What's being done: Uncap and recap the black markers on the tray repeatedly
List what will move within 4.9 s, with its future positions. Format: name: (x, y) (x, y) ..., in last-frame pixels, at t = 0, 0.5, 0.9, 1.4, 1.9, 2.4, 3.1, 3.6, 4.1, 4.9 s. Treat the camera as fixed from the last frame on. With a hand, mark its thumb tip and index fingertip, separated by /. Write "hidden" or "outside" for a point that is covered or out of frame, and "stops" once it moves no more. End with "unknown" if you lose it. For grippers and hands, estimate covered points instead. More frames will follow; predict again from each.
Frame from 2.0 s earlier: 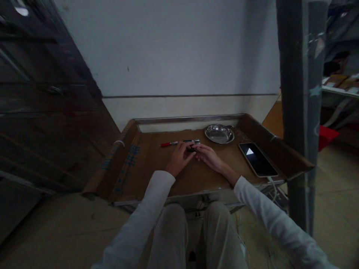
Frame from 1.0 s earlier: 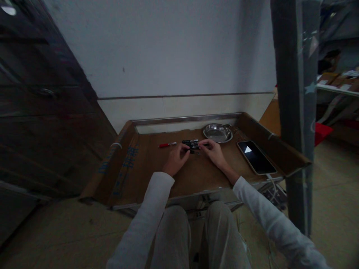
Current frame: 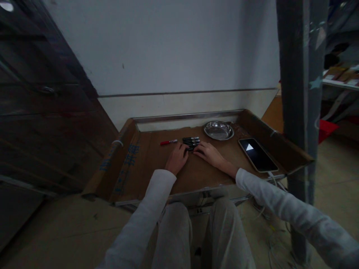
red-capped marker: (169, 142) (169, 142) (169, 142) (169, 142) (169, 142) (171, 139) (188, 142) (195, 157) (193, 152) (195, 151)
left hand: (187, 152)/(190, 149) (189, 152)/(190, 152) (189, 151)/(190, 150) (187, 151)/(188, 148) (184, 147)/(184, 145) (170, 143)/(170, 142) (185, 139)/(183, 131) (188, 156)/(187, 155) (188, 154)/(189, 152) (187, 154)/(187, 151)
right hand: (196, 153)/(195, 152) (195, 153)/(193, 152) (198, 148)/(196, 148) (201, 150)/(198, 149) (201, 150)/(200, 146) (203, 144)/(200, 142) (199, 147)/(195, 145) (202, 151)/(200, 150) (199, 158)/(198, 153) (207, 151)/(208, 143)

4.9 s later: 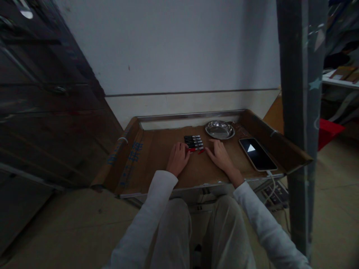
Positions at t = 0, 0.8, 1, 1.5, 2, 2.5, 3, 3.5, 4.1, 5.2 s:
red-capped marker: (195, 149) (195, 149) (195, 149) (195, 149) (195, 149) (195, 149) (195, 149) (195, 149) (196, 148) (187, 142)
left hand: (188, 152)/(188, 149) (182, 151)/(178, 142) (182, 152)/(180, 142) (187, 152)/(188, 152) (191, 151)/(190, 151) (191, 143)/(190, 142) (193, 145)/(192, 143) (194, 146)/(194, 145) (197, 152)/(196, 149) (189, 143)/(187, 141)
right hand: (207, 149)/(208, 141) (209, 153)/(208, 144) (208, 154)/(208, 144) (210, 153)/(205, 149) (207, 154)/(204, 152) (205, 146)/(203, 145) (204, 144)/(202, 143) (203, 145)/(200, 143) (208, 143)/(205, 142) (203, 149)/(202, 133)

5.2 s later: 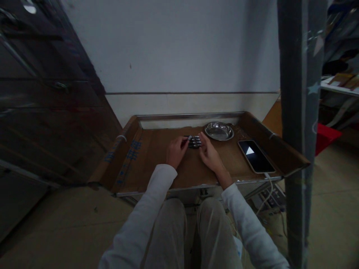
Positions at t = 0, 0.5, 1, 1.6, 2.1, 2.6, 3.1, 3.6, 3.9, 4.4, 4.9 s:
red-capped marker: (186, 142) (174, 142) (171, 142) stops
black marker: (194, 145) (194, 145) (194, 145) (194, 145) (194, 145) (194, 146) (193, 149) (191, 147) (190, 147) (188, 147) (176, 144)
left hand: (188, 143)/(186, 141) (175, 143)/(175, 142) (182, 145)/(184, 142) (189, 151)/(190, 150) (193, 153)/(193, 152) (192, 152)/(196, 146) (193, 152)/(191, 150) (191, 150)/(190, 148) (192, 148)/(190, 147) (191, 148)/(191, 143) (178, 145)/(177, 143)
right hand: (202, 149)/(201, 134) (203, 151)/(197, 147) (202, 151)/(198, 149) (199, 152)/(198, 150) (197, 153)/(196, 151) (203, 147)/(201, 146) (205, 147)/(203, 146) (204, 147)/(201, 146) (201, 148)/(200, 145) (199, 150)/(195, 141) (205, 148)/(201, 144)

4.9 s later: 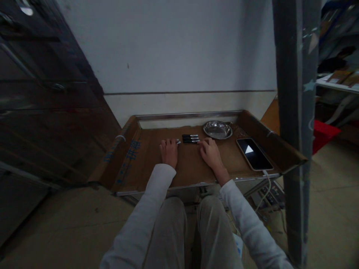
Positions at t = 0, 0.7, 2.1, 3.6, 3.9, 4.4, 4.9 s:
black marker: (191, 141) (191, 141) (191, 141) (190, 147) (190, 147) (174, 142) (172, 145)
left hand: (176, 144)/(175, 143) (174, 144)/(175, 141) (186, 152)/(191, 148) (192, 149)/(194, 145) (192, 148)/(194, 144) (176, 143)/(176, 140) (174, 146)/(174, 144)
right hand: (203, 147)/(199, 143) (201, 148)/(199, 143) (196, 150)/(195, 149) (203, 146)/(201, 144) (201, 147)/(197, 141) (201, 148)/(196, 138) (200, 145)/(196, 141)

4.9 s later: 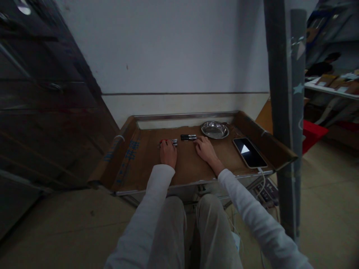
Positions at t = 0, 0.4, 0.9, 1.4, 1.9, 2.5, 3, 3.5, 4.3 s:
black marker: (188, 138) (188, 138) (188, 138) (190, 139) (191, 139) (189, 141) (173, 143) (171, 147) (168, 149)
left hand: (173, 146)/(173, 144) (179, 146)/(179, 143) (187, 144)/(187, 142) (189, 144)/(190, 142) (191, 146)/(194, 138) (190, 144)/(191, 142) (175, 144)/(174, 142) (173, 149)/(173, 146) (186, 145)/(187, 142)

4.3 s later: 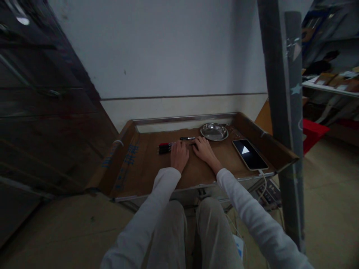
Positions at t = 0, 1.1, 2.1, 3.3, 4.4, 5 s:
black marker: (187, 138) (187, 138) (192, 143) (174, 149) (167, 154) (167, 154)
left hand: (185, 149)/(186, 145) (188, 144)/(189, 144) (194, 145)/(193, 143) (178, 149)/(178, 147) (188, 160)/(192, 155) (186, 162)/(190, 158)
right hand: (194, 146)/(193, 144) (195, 145)/(195, 144) (198, 143)/(196, 141) (197, 154)/(194, 141) (198, 156)/(195, 149) (198, 157)/(195, 149)

